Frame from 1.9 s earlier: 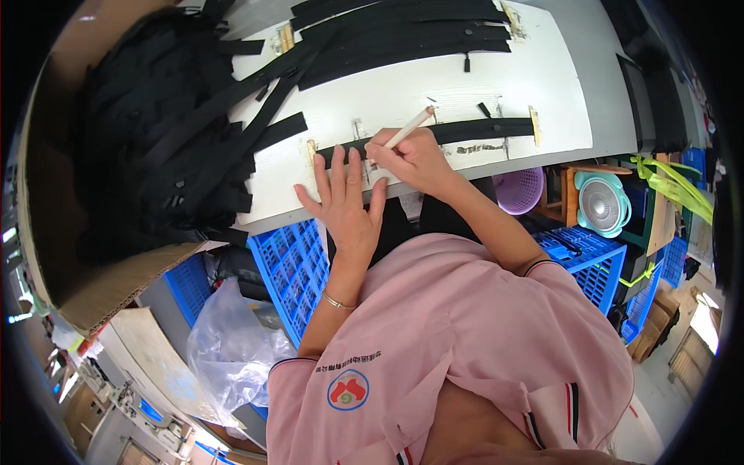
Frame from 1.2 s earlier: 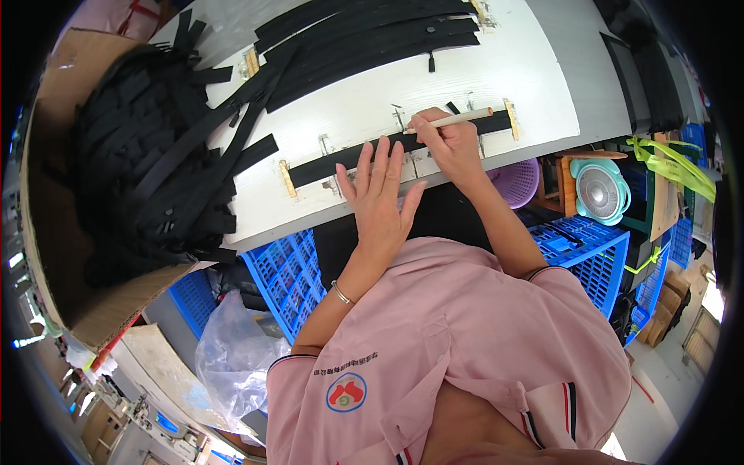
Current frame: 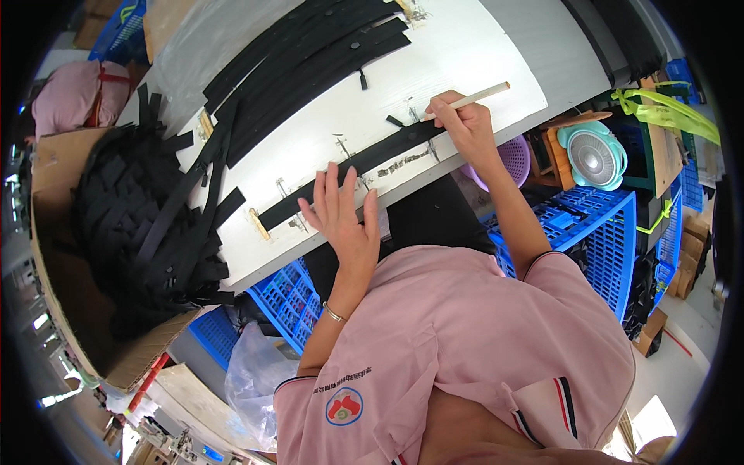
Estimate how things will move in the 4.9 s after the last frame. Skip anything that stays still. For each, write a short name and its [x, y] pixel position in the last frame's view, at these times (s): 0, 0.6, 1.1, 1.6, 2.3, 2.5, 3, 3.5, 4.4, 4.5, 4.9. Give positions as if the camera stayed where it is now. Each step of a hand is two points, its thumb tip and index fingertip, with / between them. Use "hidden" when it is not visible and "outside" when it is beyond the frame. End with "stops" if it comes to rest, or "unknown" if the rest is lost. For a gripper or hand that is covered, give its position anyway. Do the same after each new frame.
white marking pencil: [467, 100] [454, 106] [450, 109] [478, 107] [388, 74] [362, 91] [247, 157] [216, 150] [434, 172] [447, 167] [460, 165]
black zipper strip: [363, 162] [363, 162] [363, 162] [354, 164] [309, 108] stops
black zipper strip: [186, 186] [186, 186] [186, 186] [186, 186] [186, 186] [186, 186] [186, 186] [179, 186] [349, 167] [357, 162] [356, 163]
left hand: [373, 193]/[355, 171] [415, 145]/[412, 136] [414, 143]/[411, 137] unknown
right hand: [432, 103]/[426, 111] [421, 109]/[421, 115] [424, 121]/[426, 129] [439, 100]/[426, 102] [361, 80]/[369, 51] [335, 93]/[338, 69] [232, 156]/[217, 150] [197, 143]/[195, 140] [422, 159]/[426, 149] [432, 155]/[438, 141] [449, 144]/[454, 132]

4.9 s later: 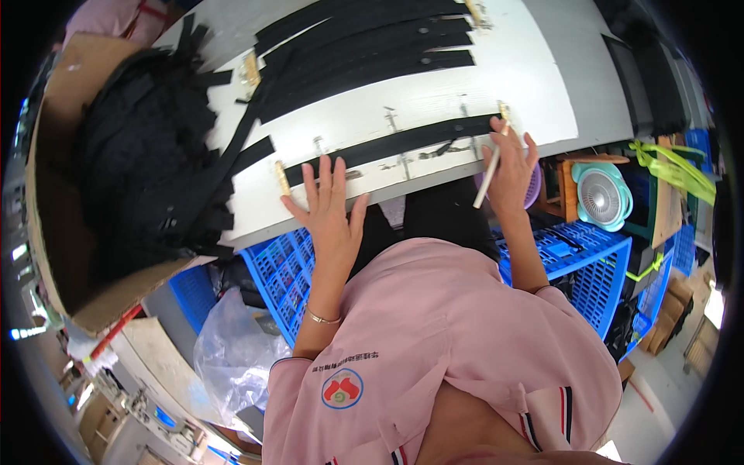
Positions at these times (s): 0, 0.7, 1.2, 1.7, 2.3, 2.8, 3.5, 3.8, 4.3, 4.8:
white marking pencil: [489, 170] [418, 147] [370, 144] [370, 149] [447, 124] [440, 127] [462, 130] [514, 109] [501, 112] [499, 117]
left hand: [363, 197]/[340, 162] [358, 198]/[328, 165] [361, 197]/[321, 166] [361, 198]/[322, 167] [357, 199]/[317, 168] [417, 196]/[388, 153] [408, 194]/[386, 155] [403, 193]/[384, 156] [457, 135]/[455, 125] [454, 135]/[453, 128]
right hand: [482, 148]/[491, 138] [383, 142]/[370, 137] [337, 151]/[337, 151] [340, 162]/[341, 165] [415, 123]/[410, 130] [409, 124]/[406, 129] [427, 133]/[424, 143] [489, 105]/[480, 112] [476, 107]/[468, 113] [474, 113]/[470, 121]

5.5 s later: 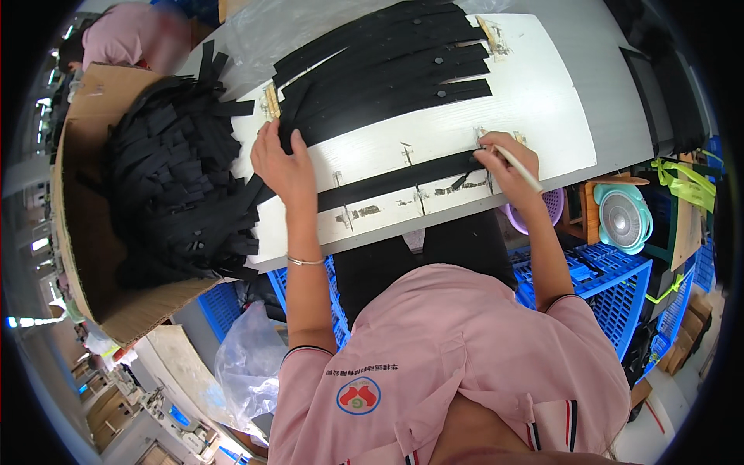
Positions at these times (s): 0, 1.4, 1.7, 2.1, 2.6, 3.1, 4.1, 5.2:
white marking pencil: [515, 165] [520, 189] [523, 189] [480, 209] [393, 183] [391, 189] [464, 162] [511, 164]
black zipper strip: [407, 178] [392, 116] stops
black zipper strip: [263, 174] [414, 171] [412, 175] stops
left hand: [299, 133]/[284, 121] [377, 207]/[364, 183] [366, 223]/[345, 196] [368, 224]/[343, 200] unknown
right hand: [478, 151]/[482, 143] [501, 180]/[510, 157] [507, 176]/[512, 156] [446, 180]/[439, 163] [359, 185]/[357, 183] [360, 193]/[359, 197] [434, 156]/[425, 162] [476, 165]/[467, 176]

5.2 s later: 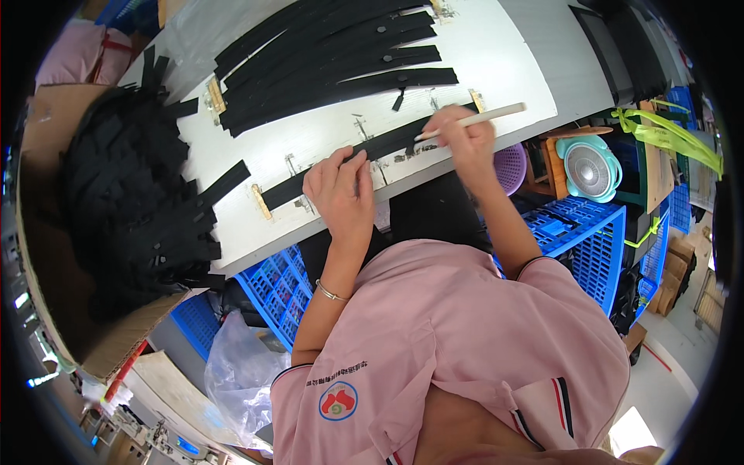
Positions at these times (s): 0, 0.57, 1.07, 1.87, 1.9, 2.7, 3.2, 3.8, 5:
white marking pencil: [471, 121] [482, 108] [480, 112] [565, 355] [567, 355] [440, 109] [498, 113] [464, 161] [344, 156]
black zipper strip: [372, 149] [372, 149] [372, 149] [372, 149] [372, 149] [373, 124] [354, 94] stops
black zipper strip: [199, 202] [199, 202] [199, 202] [190, 205] [190, 202] [252, 209] [326, 165] [360, 148] [366, 152]
left hand: [365, 166]/[363, 157] [436, 134]/[433, 125] [433, 133]/[430, 125] [221, 190]/[214, 174] [220, 188]/[212, 173] [323, 159]/[323, 146] [389, 120]/[397, 105] [389, 172]/[383, 144] [338, 203]/[299, 180]
right hand: [433, 126]/[426, 139] [453, 100]/[442, 110] [452, 108]/[446, 119] [611, 363]/[584, 380] [611, 379]/[591, 394] [429, 90]/[400, 126] [494, 96]/[464, 93] [447, 152]/[450, 123] [314, 164]/[315, 163]

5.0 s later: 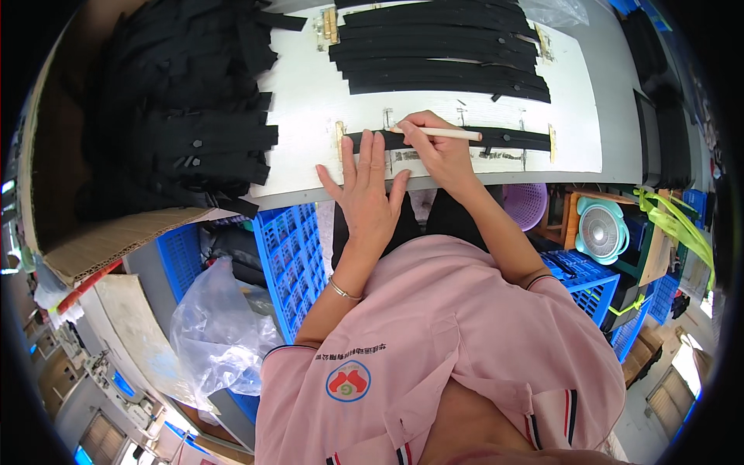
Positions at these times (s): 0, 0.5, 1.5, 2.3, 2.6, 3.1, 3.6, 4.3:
white marking pencil: [436, 133] [436, 136] [508, 133] [501, 140] [499, 140] [563, 145] [549, 143] [546, 143]
right hand: [405, 128]/[402, 128] [404, 129]/[402, 131] [478, 124]/[473, 124] [472, 128]/[469, 131] [467, 135]/[469, 140] [536, 132]/[528, 134] [527, 129]/[522, 133] [523, 136]/[519, 140]

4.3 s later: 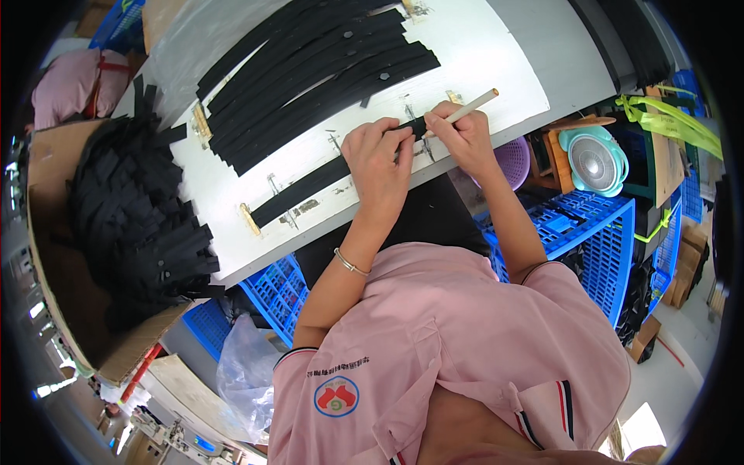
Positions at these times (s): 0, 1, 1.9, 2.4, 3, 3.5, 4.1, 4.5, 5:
white marking pencil: [460, 113] [484, 110] [253, 203] [177, 261] [180, 264] [179, 259] [202, 235] [211, 220] [280, 285]
stack of black zipper strips: [308, 74] [271, 29] [276, 25] stops
large heap of black zippers: [136, 217] [136, 217] [136, 217] [136, 217] [139, 221] [139, 224] [146, 235] [153, 241] [157, 232]
left hand: [411, 141]/[407, 134] [335, 40]/[300, 19] [187, 287]/[165, 302] [183, 306]/[168, 325] [169, 304]/[160, 307] [170, 306]/[166, 308] [167, 311]/[166, 312] [167, 304]/[163, 309] [230, 300]/[223, 291]
right hand: [427, 120]/[428, 125] [456, 106]/[451, 114] [219, 220]/[209, 207] [196, 272]/[152, 252] [195, 266]/[155, 248] [190, 258]/[160, 256] [210, 231]/[178, 239] [230, 228]/[184, 220] [281, 298]/[261, 285]

